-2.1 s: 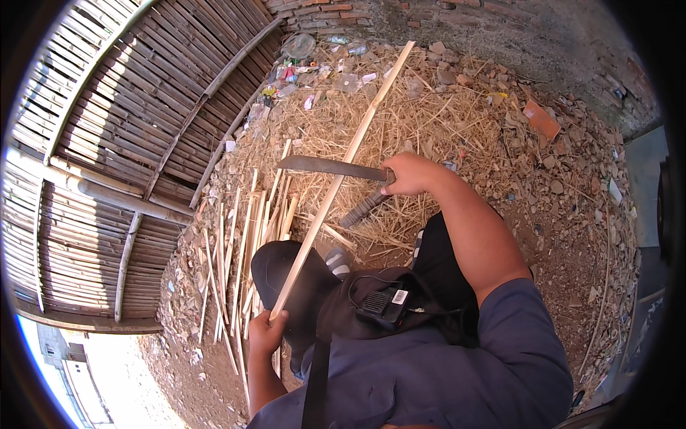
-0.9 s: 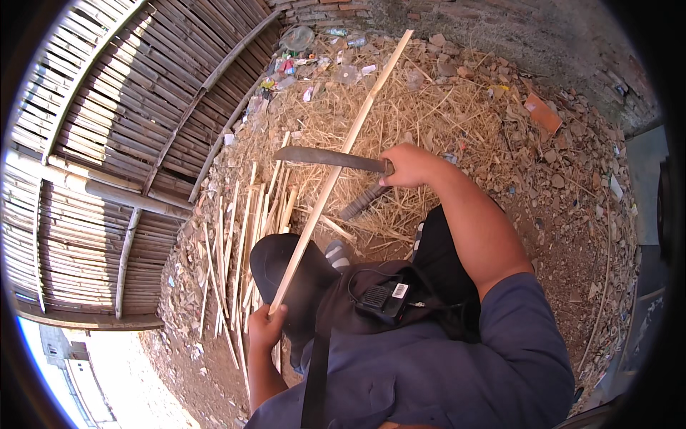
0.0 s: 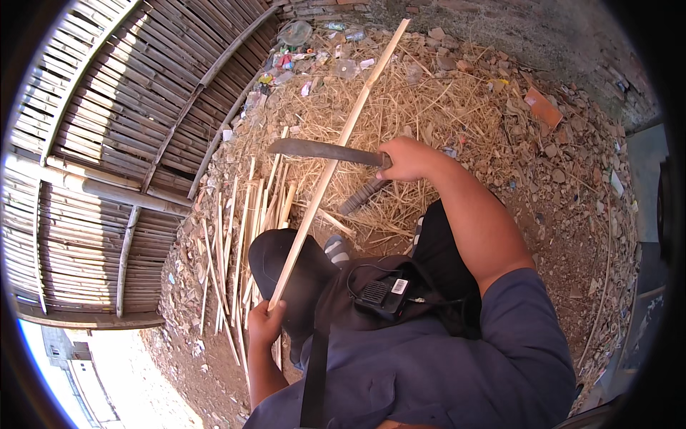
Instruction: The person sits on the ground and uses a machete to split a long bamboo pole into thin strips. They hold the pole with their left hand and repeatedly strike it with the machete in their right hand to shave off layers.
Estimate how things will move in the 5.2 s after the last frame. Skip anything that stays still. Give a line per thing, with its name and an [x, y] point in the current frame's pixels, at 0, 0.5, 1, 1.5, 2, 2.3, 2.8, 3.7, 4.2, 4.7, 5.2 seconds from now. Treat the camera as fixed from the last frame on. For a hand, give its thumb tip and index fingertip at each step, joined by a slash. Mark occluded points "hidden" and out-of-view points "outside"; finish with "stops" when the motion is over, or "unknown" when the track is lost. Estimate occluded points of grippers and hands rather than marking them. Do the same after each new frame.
machete: [334, 152] [332, 174] [333, 175] [331, 183] [334, 172] [347, 136] [333, 170] [335, 161] stops
right hand: [380, 179]/[385, 165] [383, 190]/[385, 175] [382, 191]/[386, 178] [379, 195]/[384, 181] [383, 190]/[386, 176] [387, 170]/[395, 156] [380, 188]/[384, 174] stops

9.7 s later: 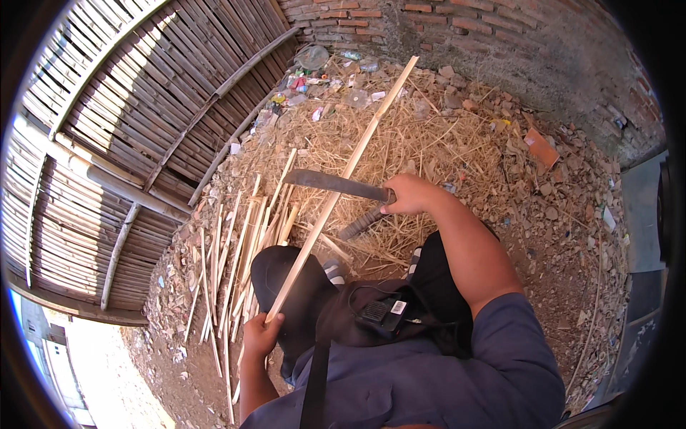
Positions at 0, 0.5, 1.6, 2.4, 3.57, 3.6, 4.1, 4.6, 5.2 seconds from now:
machete: [344, 186] [343, 186] [326, 224] [353, 162] [350, 164] [353, 158] [332, 204] [341, 180] [345, 171]
right hand: [384, 213]/[388, 199] [382, 213]/[389, 202] [375, 228]/[380, 214] [387, 195]/[396, 187] [386, 197]/[394, 189] [388, 193]/[396, 185] [380, 216]/[383, 205] [383, 206]/[387, 196] [384, 201]/[391, 191]

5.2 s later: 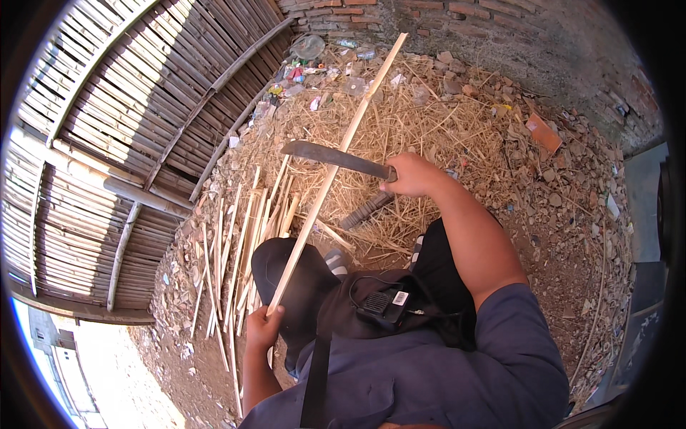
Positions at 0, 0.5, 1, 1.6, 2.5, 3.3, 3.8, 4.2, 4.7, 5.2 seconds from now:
machete: [344, 160] [345, 159] [344, 159] [343, 159] [355, 149] [334, 200] [335, 196] [348, 165] [345, 172] [337, 182]
right hand: [384, 189]/[391, 178] [383, 189]/[389, 178] [383, 191]/[388, 179] [380, 192]/[388, 181] [393, 184]/[400, 173] [381, 210]/[384, 197] [382, 210]/[385, 198] [387, 194]/[393, 182] [387, 196]/[392, 184] [382, 204]/[386, 192]

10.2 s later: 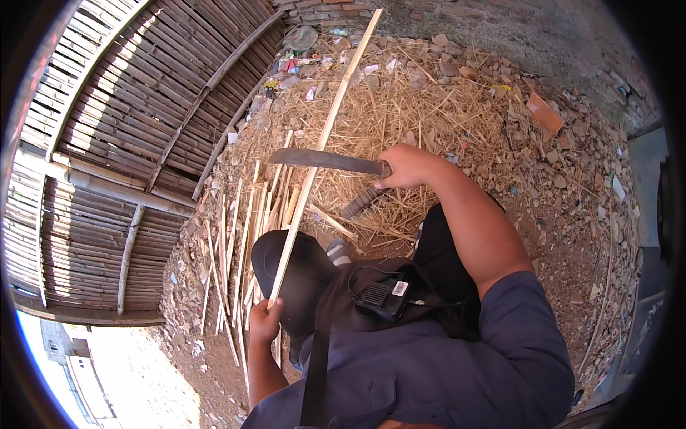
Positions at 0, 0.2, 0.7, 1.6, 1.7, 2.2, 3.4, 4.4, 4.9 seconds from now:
machete: [334, 161] [334, 162] [328, 192] [355, 128] [346, 152] [347, 146] [351, 137] [336, 164] [336, 164]
right hand: [380, 188]/[387, 175] [380, 186]/[386, 172] [378, 197]/[381, 183] [391, 166]/[400, 157] [385, 183]/[392, 171] [386, 177]/[392, 165] [386, 171]/[393, 158] [380, 186]/[384, 172] [383, 183]/[387, 171]

